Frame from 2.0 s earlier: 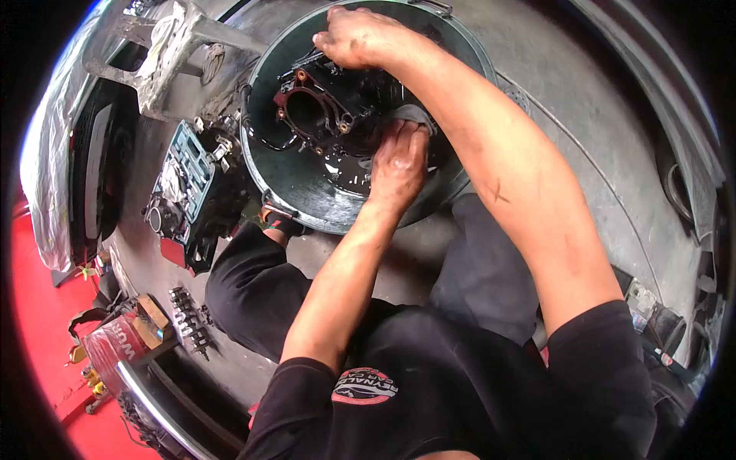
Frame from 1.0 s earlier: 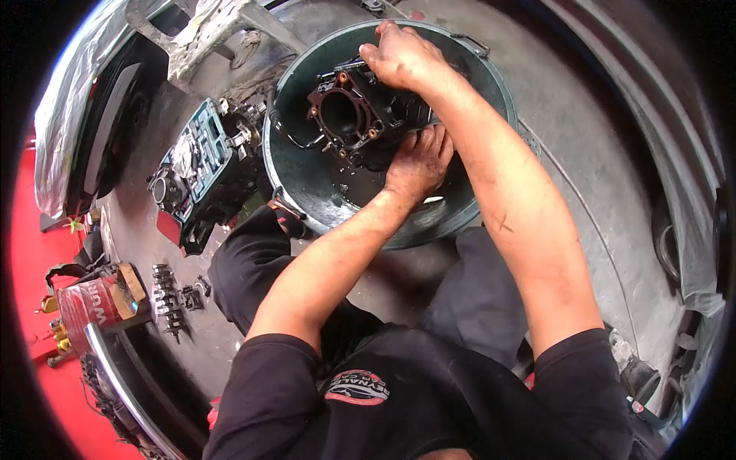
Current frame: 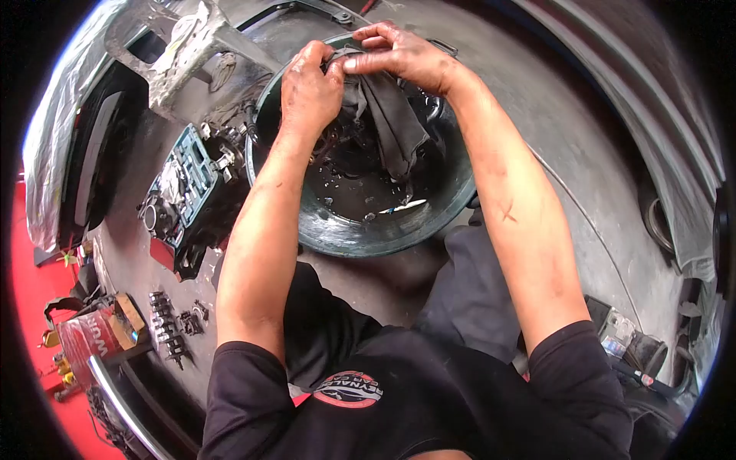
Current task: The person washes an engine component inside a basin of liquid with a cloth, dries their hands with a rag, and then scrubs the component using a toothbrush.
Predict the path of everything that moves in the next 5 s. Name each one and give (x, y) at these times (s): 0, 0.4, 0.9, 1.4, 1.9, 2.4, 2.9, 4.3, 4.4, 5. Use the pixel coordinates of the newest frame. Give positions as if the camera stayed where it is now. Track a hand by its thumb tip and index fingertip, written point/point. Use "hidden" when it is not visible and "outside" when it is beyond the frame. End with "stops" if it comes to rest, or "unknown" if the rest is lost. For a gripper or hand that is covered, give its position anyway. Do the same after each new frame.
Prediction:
black engine intake manifold: (359, 129) (350, 130) (361, 119) (370, 111) (372, 108) stops
grey cloth rag: (389, 113) (385, 106) (434, 110) (409, 133) (424, 140) (409, 116) (414, 115) (440, 93) (437, 87) (427, 96)
left hand: (345, 60)/(328, 54) (360, 71)/(333, 61) (355, 74)/(333, 46) (355, 72)/(340, 45) (352, 71)/(335, 45) stops
right hand: (350, 68)/(358, 39) (406, 74)/(412, 63) (477, 86)/(495, 77) (394, 134)/(395, 117) (385, 123)/(384, 112) (404, 112)/(410, 109) (414, 117)/(410, 108) (444, 98)/(435, 89) (444, 88)/(439, 80) (432, 88)/(430, 83)

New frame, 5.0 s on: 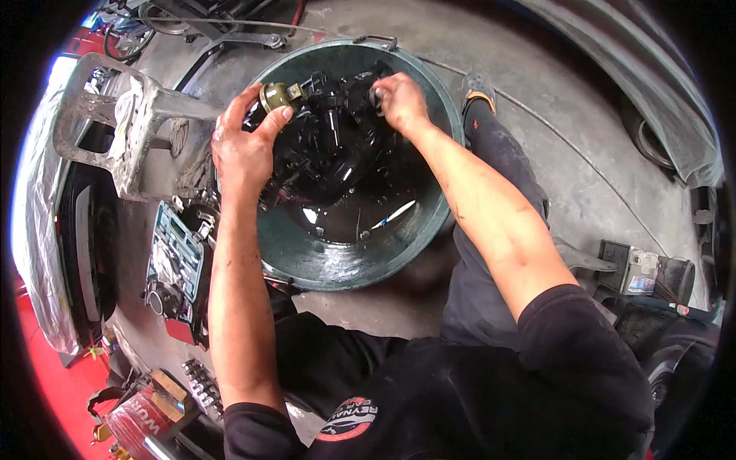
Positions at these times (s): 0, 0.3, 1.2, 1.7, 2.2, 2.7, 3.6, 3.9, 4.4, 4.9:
black engine intake manifold: (322, 136) (323, 136) (323, 140) (318, 140) (318, 142) (312, 142) (311, 147) (315, 147) (309, 150) (316, 145)
grey cloth rag: (378, 99) (372, 98) (383, 104) (378, 86) (381, 89) (424, 92) (419, 103) (384, 86) (407, 117) (415, 117)
right hand: (381, 89)/(377, 85) (367, 104)/(359, 91) (382, 110)/(377, 106) (384, 92)/(377, 86) (389, 88)/(375, 85) (416, 77)/(411, 70) (415, 78)/(403, 73) (391, 95)/(381, 81) (393, 95)/(383, 89) (412, 99)/(398, 92)

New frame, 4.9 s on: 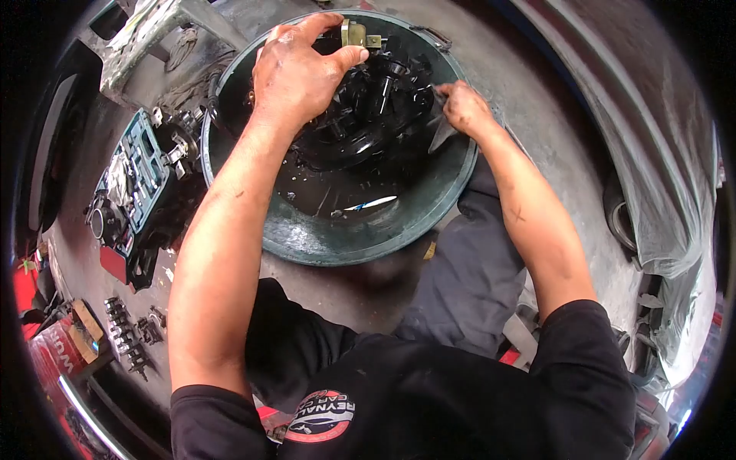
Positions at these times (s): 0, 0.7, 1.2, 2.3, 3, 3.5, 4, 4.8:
grey cloth rag: (442, 120) (429, 103) (408, 133) (432, 99) (431, 114) (429, 111) (429, 106) (425, 114)
left hand: (357, 51)/(332, 19) (365, 51)/(336, 18) (361, 49)/(334, 18) (354, 48)/(329, 19) (361, 54)/(334, 22) (358, 51)/(335, 22) (373, 52)/(350, 22) (351, 43)/(332, 19)
right hand: (447, 102)/(436, 90) (434, 102)/(437, 106) (415, 122)/(414, 132) (431, 96)/(437, 95) (439, 106)/(436, 105) (436, 113)/(432, 110) (431, 105)/(437, 100) (416, 116)/(427, 112)

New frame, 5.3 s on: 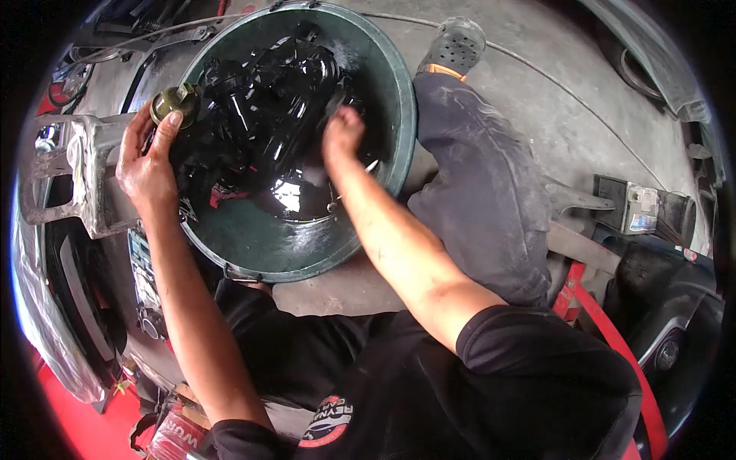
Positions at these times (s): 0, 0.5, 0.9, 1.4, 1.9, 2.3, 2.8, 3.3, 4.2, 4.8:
black engine intake manifold: (251, 113) (244, 123) (238, 127) (237, 124) (236, 123) (235, 138) (242, 129) (248, 121) (250, 119) (240, 123)
grey cloth rag: (338, 106) (344, 76) (341, 54) (340, 55) (336, 59) (346, 98) (290, 196) (327, 117) (340, 95) (339, 69)
right hand: (332, 113)/(329, 109) (343, 85)/(342, 73) (347, 65)/(341, 55) (345, 63)/(340, 57) (342, 60)/(334, 54) (340, 92)/(346, 92) (301, 157)/(298, 153) (321, 127)/(322, 118) (327, 107)/(328, 107) (336, 77)/(340, 71)

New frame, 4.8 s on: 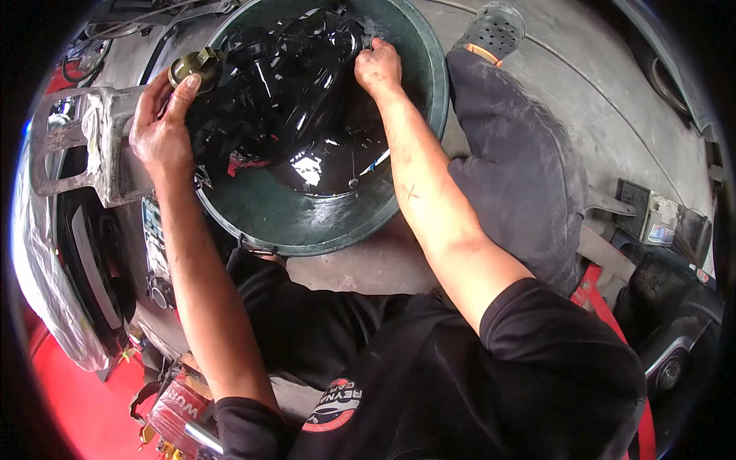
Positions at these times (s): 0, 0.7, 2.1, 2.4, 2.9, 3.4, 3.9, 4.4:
grey cloth rag: (370, 44) (344, 96) (321, 101) (279, 187) (338, 191) (368, 148) (309, 194) (273, 194)
left hand: (191, 78)/(172, 70) (190, 74)/(171, 69) (189, 82)/(170, 72) (185, 85)/(164, 81) (174, 99)/(157, 90) (165, 96)/(162, 96) (150, 114)/(151, 115) (162, 93)/(142, 89)
right hand: (366, 51)/(371, 46) (335, 102)/(339, 106) (310, 127)/(311, 105) (288, 205)/(277, 191) (318, 153)/(337, 164) (360, 193)/(346, 154) (310, 202)/(297, 183) (289, 191)/(269, 173)

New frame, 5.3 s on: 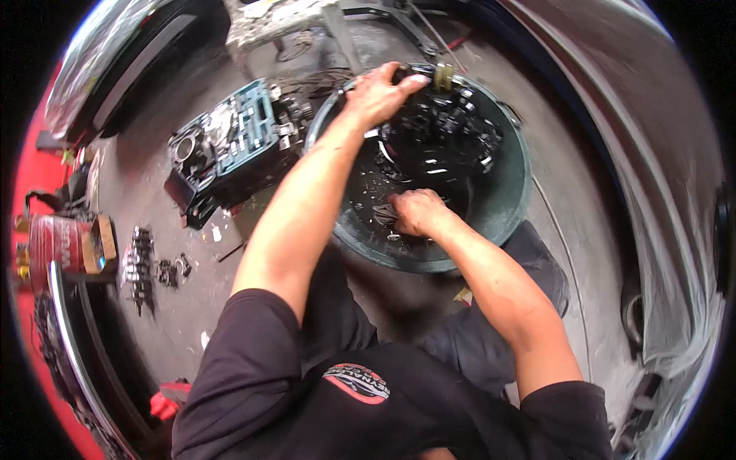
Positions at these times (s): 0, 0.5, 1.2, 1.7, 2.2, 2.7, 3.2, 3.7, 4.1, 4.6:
grey cloth rag: (389, 214) (404, 225) (376, 202) (387, 212) (399, 231) hidden hidden hidden (430, 206) (427, 213)
left hand: (424, 83)/(392, 64) (400, 64)/(366, 64) (369, 183)/(376, 191) (375, 183)/(381, 190) (406, 237)/(417, 201) (404, 230)/(400, 220) (402, 235)/(398, 228) (416, 234)/(416, 224) (431, 218)/(426, 201) (402, 211)/(396, 217)
right hand: (405, 224)/(399, 207) (408, 221)/(404, 202) (378, 212)/(382, 200) (407, 190)/(392, 203) (383, 217)/(385, 210) (395, 208)/(395, 211) (398, 208)/(399, 210) (396, 200)/(406, 197) (427, 186)/(461, 198) (445, 192)/(457, 182)

